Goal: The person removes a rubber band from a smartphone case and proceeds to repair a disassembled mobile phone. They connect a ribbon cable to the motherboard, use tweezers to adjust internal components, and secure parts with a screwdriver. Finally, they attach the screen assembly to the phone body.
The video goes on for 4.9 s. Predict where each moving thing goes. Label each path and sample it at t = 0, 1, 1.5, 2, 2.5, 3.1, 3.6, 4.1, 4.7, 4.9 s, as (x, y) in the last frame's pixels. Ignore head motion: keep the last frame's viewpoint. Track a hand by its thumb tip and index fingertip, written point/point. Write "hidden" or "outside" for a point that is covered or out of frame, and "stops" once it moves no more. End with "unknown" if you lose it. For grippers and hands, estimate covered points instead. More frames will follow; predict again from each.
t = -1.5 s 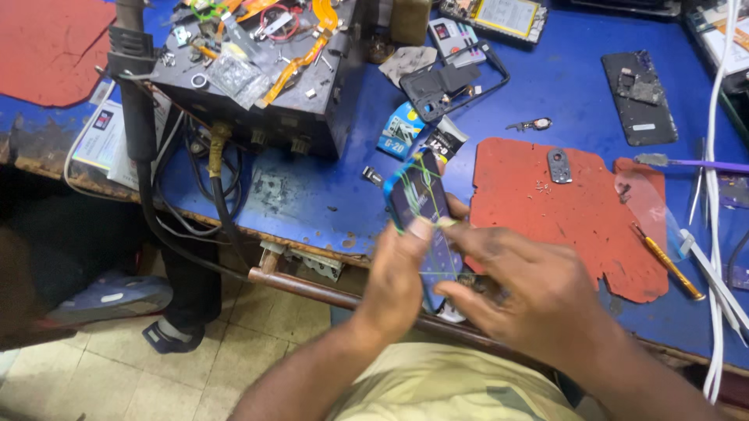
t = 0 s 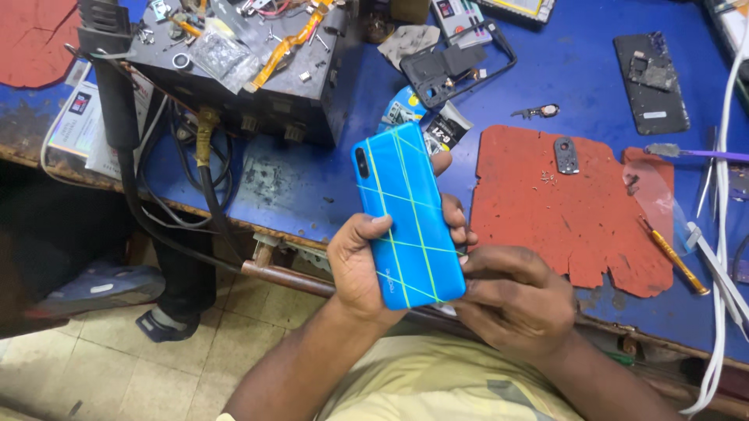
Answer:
blue smartphone: (408, 218) (262, 219) (226, 229) (236, 230) (405, 270) (472, 233) (511, 236) (520, 247) (509, 222) (513, 239)
green rubber band: hidden hidden hidden (249, 71) (477, 194) (555, 259) (536, 232) (560, 241) (524, 229) (555, 232)
left hand: (380, 221)/(446, 162) (264, 208)/(257, 139) (224, 220)/(229, 164) (239, 228)/(253, 161) (417, 277)/(438, 222) (491, 250)/(486, 174) (516, 271)/(493, 163) (498, 281)/(541, 212) (471, 249)/(499, 170) (480, 275)/(513, 194)
right hand: (452, 296)/(466, 286) (354, 160)/(358, 149) unknown

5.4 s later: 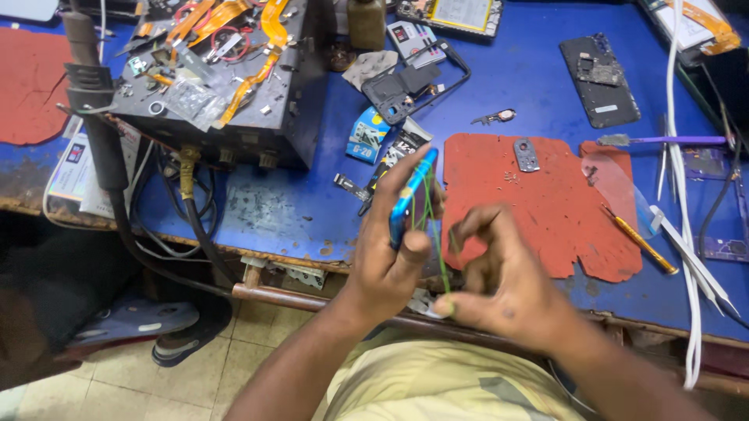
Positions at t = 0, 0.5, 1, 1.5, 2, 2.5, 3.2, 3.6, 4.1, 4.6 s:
blue smartphone: (415, 205) (416, 212) (397, 233) (417, 217) (414, 230) (405, 213) (398, 211) (397, 211) (402, 214) (422, 221)
green rubber band: (440, 251) (446, 211) (493, 226) (428, 236) (465, 228) (433, 246) (467, 236) hidden hidden hidden
left hand: (424, 244)/(419, 163) (461, 239)/(403, 153) (392, 201)/(399, 161) (410, 193)/(396, 152) (427, 224)/(431, 167) (427, 205)/(425, 173) (422, 222)/(424, 170) (428, 218)/(422, 169) (433, 224)/(429, 176) (368, 184)/(444, 170)
right hand: (443, 301)/(465, 238) (448, 261)/(473, 247) (538, 240)/(561, 238) (435, 286)/(443, 283) (470, 260)/(498, 249) (427, 294)/(436, 277) (480, 260)/(489, 251) (494, 269)/(472, 251) (492, 262)/(478, 230) (449, 287)/(440, 241)

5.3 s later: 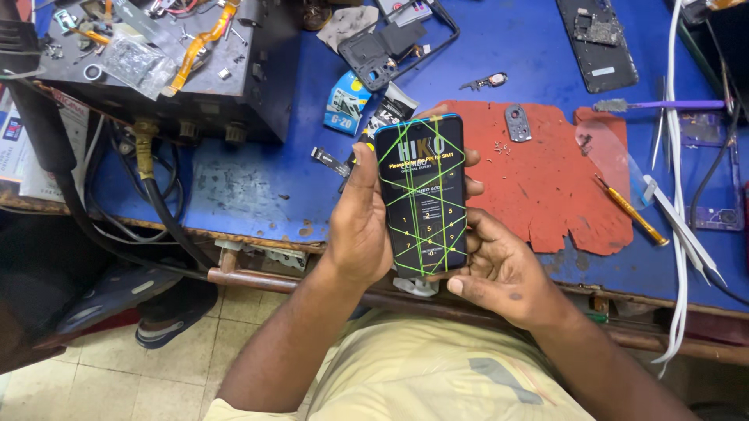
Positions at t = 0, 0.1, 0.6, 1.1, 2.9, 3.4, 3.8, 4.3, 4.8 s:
blue smartphone: (423, 195) (424, 196) (426, 194) (433, 198) outside outside outside outside outside
left hand: (353, 144)/(438, 118) (355, 145)/(438, 117) (361, 136)/(432, 104) (372, 132)/(436, 116) (417, 260)/(414, 231) (418, 274)/(417, 249) (390, 270)/(395, 251) (379, 204)/(390, 192) (363, 207)/(372, 196)
right hand: (453, 280)/(441, 217) (452, 277)/(443, 218) (477, 283)/(454, 205) (495, 280)/(458, 201) outside unknown

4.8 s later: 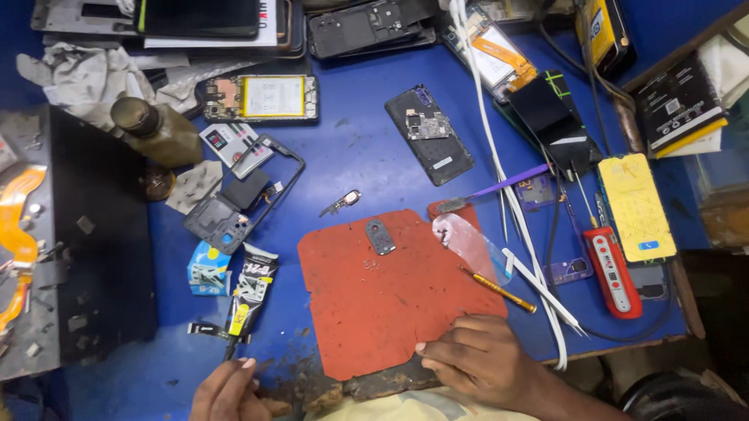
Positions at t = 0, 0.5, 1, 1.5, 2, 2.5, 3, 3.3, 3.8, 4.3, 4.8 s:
left hand: (246, 375)/(249, 365) (245, 384)/(253, 371) (245, 385)/(248, 369) (242, 393)/(242, 374) (238, 397)/(237, 378) outside outside outside outside outside outside
right hand: (428, 361)/(428, 348) (431, 343)/(432, 332) (394, 342)/(389, 320) (353, 361)/(336, 291) (352, 349)/(334, 283) (398, 350)/(384, 309) (366, 352)/(356, 312) (362, 335)/(356, 299) unknown

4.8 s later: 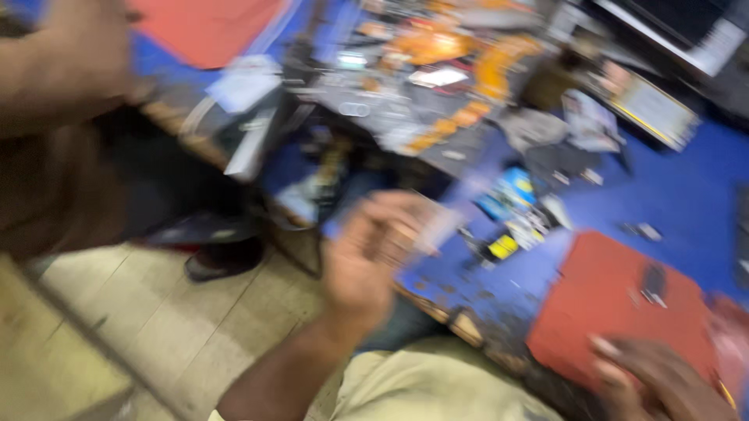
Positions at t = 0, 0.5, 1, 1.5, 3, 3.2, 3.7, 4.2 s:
small clear plastic pouch: (433, 229) (569, 291) (564, 316) (576, 297) (567, 305) (573, 303) (685, 250) (699, 237)
small charging circuit board: hidden hidden hidden hidden (629, 321) (635, 319) (701, 344) (694, 349)
left hand: (404, 226)/(406, 220) (593, 316)/(567, 307) (579, 321)/(569, 334) (597, 318)/(593, 316) (592, 283)/(586, 291) (597, 286)/(589, 293) (710, 274)/(717, 222) (682, 356)/(712, 345)
right hand: (590, 358)/(613, 339) (575, 338)/(596, 326) (612, 342)/(600, 346) (610, 337)/(633, 308) (631, 334)/(640, 306) (625, 329)/(645, 311) (695, 346)/(724, 359) (671, 356)/(701, 368)

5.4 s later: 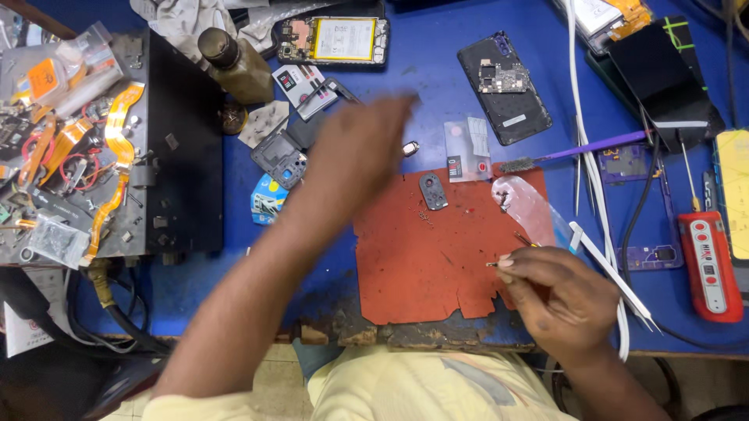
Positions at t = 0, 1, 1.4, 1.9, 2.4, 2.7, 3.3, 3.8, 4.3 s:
small charging circuit board: (499, 264) (511, 256) (505, 251) (468, 246) (457, 241) (462, 245) (471, 250) (454, 250) (446, 247)
opened phone body with yellow-edged battery: (334, 41) (432, 89) (406, 264) (405, 246) (384, 239) (400, 244) (406, 246) (402, 243) (399, 240)
left hand: (395, 133)/(409, 108) (428, 166)/(441, 76) (430, 307)/(420, 237) (434, 295)/(421, 228) (426, 281)/(439, 249) (420, 279)/(435, 247) (423, 283)/(433, 251) (416, 282)/(431, 249) (415, 284)/(437, 248)
right hand: (505, 268)/(513, 261) (515, 260)/(528, 261) (515, 264)/(527, 259) (486, 264)/(482, 249) (484, 256)/(481, 242) (478, 261)/(479, 240) (484, 261)/(487, 250) (469, 262)/(469, 245) (464, 266)/(464, 251)

